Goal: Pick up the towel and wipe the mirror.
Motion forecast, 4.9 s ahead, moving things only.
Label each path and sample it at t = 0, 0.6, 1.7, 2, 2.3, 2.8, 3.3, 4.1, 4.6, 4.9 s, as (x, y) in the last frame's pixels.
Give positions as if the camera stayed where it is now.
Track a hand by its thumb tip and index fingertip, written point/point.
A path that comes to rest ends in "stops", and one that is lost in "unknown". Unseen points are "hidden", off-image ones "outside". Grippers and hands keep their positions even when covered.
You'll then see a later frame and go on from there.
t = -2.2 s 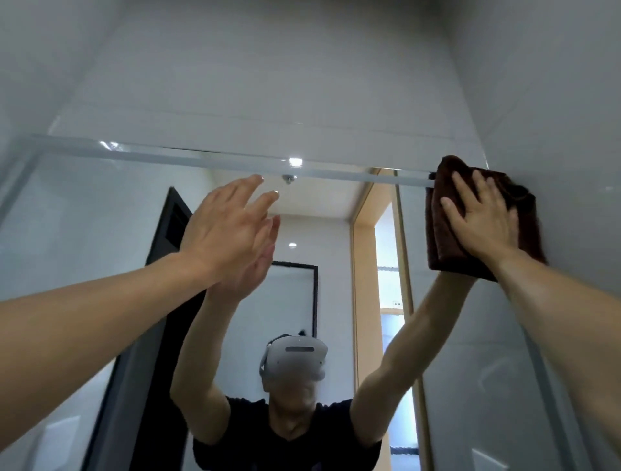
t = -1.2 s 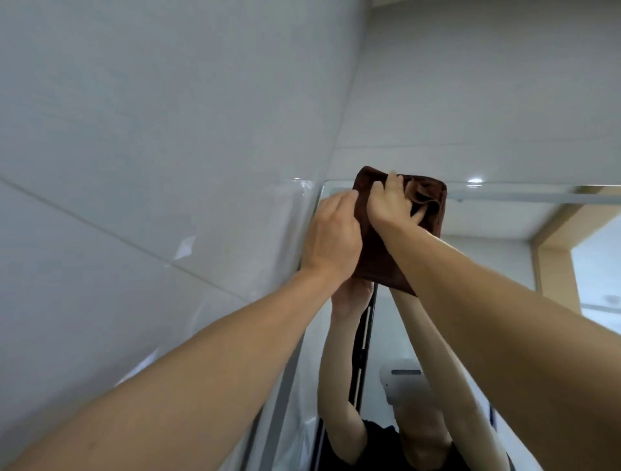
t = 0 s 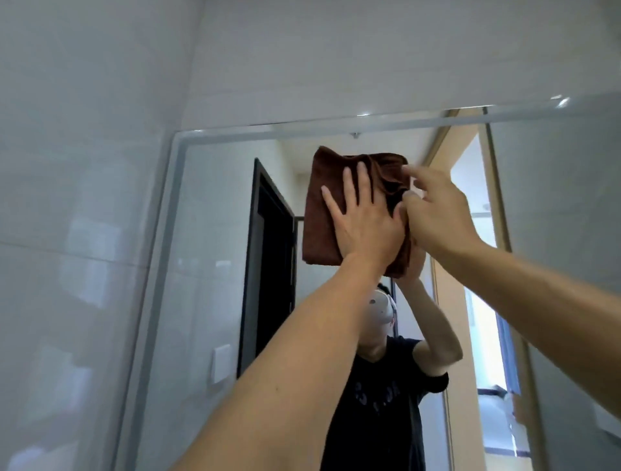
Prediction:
brown towel: (356, 211) (177, 289) (461, 388) (246, 372) (157, 408) (507, 453) outside outside outside outside
left hand: (394, 207)/(372, 175) (206, 280)/(182, 263) (510, 419)/(494, 356) (281, 377)/(259, 338) (184, 402)/(163, 390) outside/(527, 413) outside outside outside outside
right hand: (412, 193)/(402, 164) (330, 279)/(324, 253) (562, 348)/(554, 302) (419, 350)/(413, 305) (402, 372)/(396, 326) outside/(613, 336) outside/(620, 354) outside/(367, 441) outside outside

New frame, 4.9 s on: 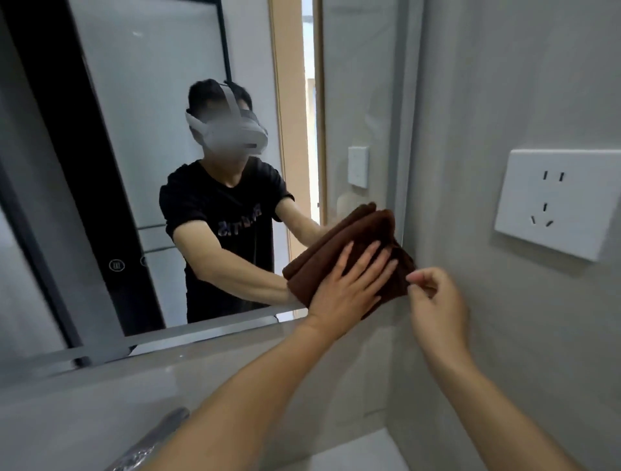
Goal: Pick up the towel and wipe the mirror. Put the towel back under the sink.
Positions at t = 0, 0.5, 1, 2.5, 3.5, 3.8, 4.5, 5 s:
brown towel: (351, 260) (341, 289) (337, 274) hidden outside stops
left hand: (373, 289)/(384, 255) (347, 317)/(376, 296) (316, 278)/(318, 247) unknown
right hand: (413, 288)/(406, 279) (388, 233)/(377, 265) (372, 257)/(371, 252) unknown

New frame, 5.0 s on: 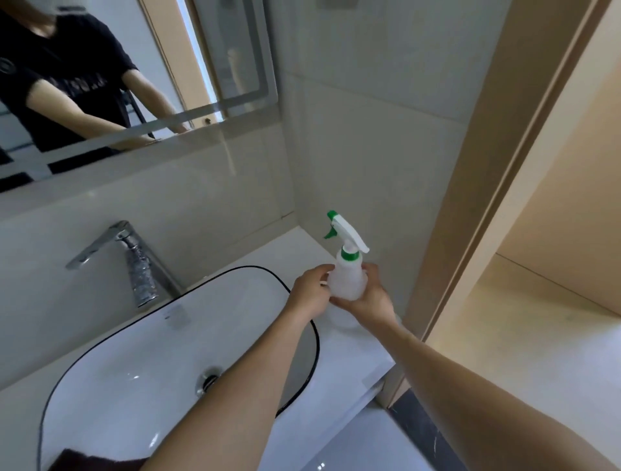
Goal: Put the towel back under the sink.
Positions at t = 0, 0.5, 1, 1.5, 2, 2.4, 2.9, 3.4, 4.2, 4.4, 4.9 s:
white spray bottle with green trigger: (347, 282) (47, 106) hidden hidden hidden hidden hidden outside hidden hidden outside
left hand: (324, 288)/(333, 269) (36, 131)/(13, 109) unknown
right hand: (329, 299)/(357, 268) outside/(74, 59) unknown

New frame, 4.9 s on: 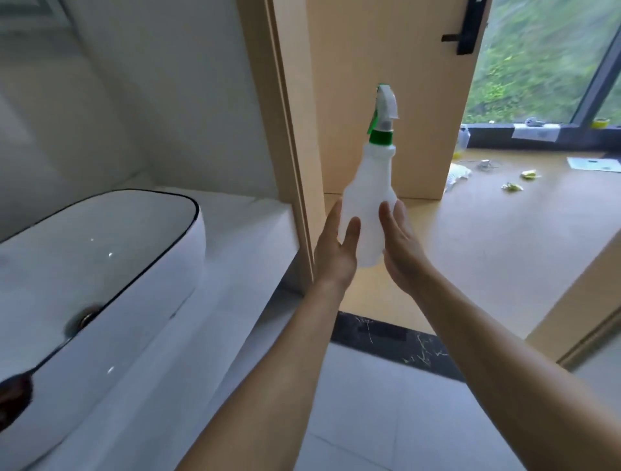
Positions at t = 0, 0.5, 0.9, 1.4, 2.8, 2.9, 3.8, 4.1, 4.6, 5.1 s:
white spray bottle with green trigger: (369, 194) (346, 306) (307, 337) (262, 347) (224, 375) stops
left hand: (361, 212)/(345, 194) (338, 312)/(334, 299) (299, 336)/(294, 327) (251, 355)/(242, 340) (194, 403)/(210, 378) (195, 404)/(209, 378) (267, 358)/(269, 341) (325, 311)/(328, 300) (204, 84)/(214, 70) outside
right hand: (379, 201)/(373, 194) (361, 305)/(352, 296) (319, 327)/(308, 325) (272, 336)/(261, 341) (247, 340)/(229, 360) (247, 341)/(228, 360) (295, 318)/(275, 326) (360, 309)/(341, 309) (318, 81)/(297, 86) outside

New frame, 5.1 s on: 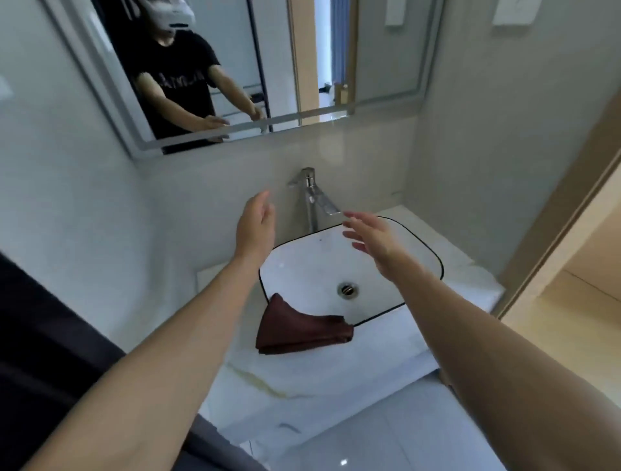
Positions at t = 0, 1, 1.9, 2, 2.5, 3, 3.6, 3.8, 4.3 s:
brown towel: (299, 329) (305, 312) (540, 333) (566, 352) (522, 404) (446, 418) (360, 410) (342, 407) (330, 393)
left hand: (269, 209)/(269, 195) (272, 306)/(275, 297) (500, 295)/(510, 295) (521, 314)/(531, 317) (489, 376)/(502, 378) (424, 401)/(430, 400) (341, 401)/(345, 397) (318, 396)/(321, 392) (306, 381)/(307, 378)
right hand: (350, 224)/(341, 218) (320, 297)/(322, 297) (573, 326)/(564, 322) (600, 348)/(587, 342) (558, 409)/(545, 398) (479, 419)/(468, 412) (387, 394)/(384, 397) (365, 390)/(358, 387) (348, 369)/(343, 367)

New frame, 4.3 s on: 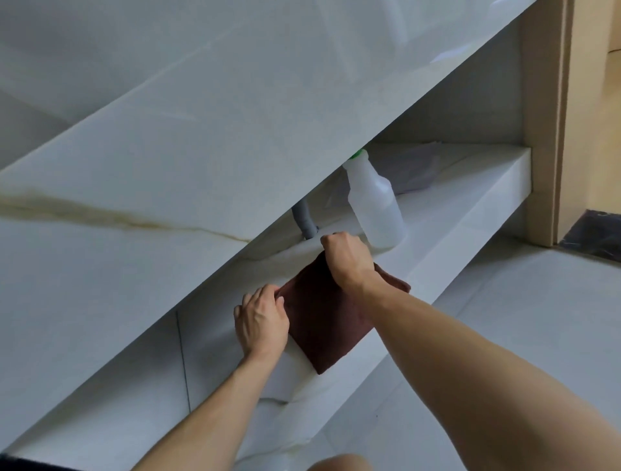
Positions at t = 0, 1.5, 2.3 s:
brown towel: (332, 309) (317, 292) (318, 291)
left hand: (278, 304)/(278, 297) (315, 291)/(294, 277) (313, 273)/(306, 262)
right hand: (341, 249)/(333, 252) (313, 278)/(312, 259) (332, 279)/(322, 257)

